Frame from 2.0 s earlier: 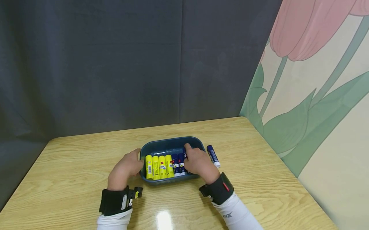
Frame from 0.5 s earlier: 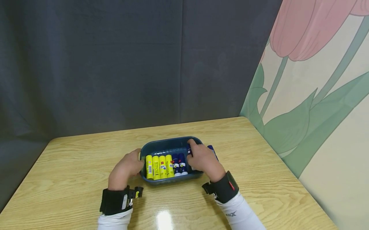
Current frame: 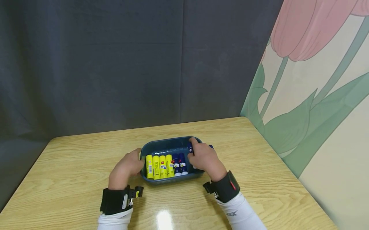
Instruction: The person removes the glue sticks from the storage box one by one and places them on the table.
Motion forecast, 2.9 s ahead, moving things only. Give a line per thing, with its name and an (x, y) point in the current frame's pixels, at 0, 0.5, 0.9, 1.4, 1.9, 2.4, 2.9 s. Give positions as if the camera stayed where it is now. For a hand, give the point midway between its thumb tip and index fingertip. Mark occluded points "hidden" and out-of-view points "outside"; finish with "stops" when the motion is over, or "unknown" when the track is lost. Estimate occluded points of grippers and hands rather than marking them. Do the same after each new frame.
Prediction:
dark blue glue stick with white base: (192, 153) (194, 151) (196, 150) (198, 149) (200, 148) (203, 146) (206, 146)
right hand: (193, 147) (195, 146) (197, 144) (200, 143) (202, 142) (204, 140) (208, 140)

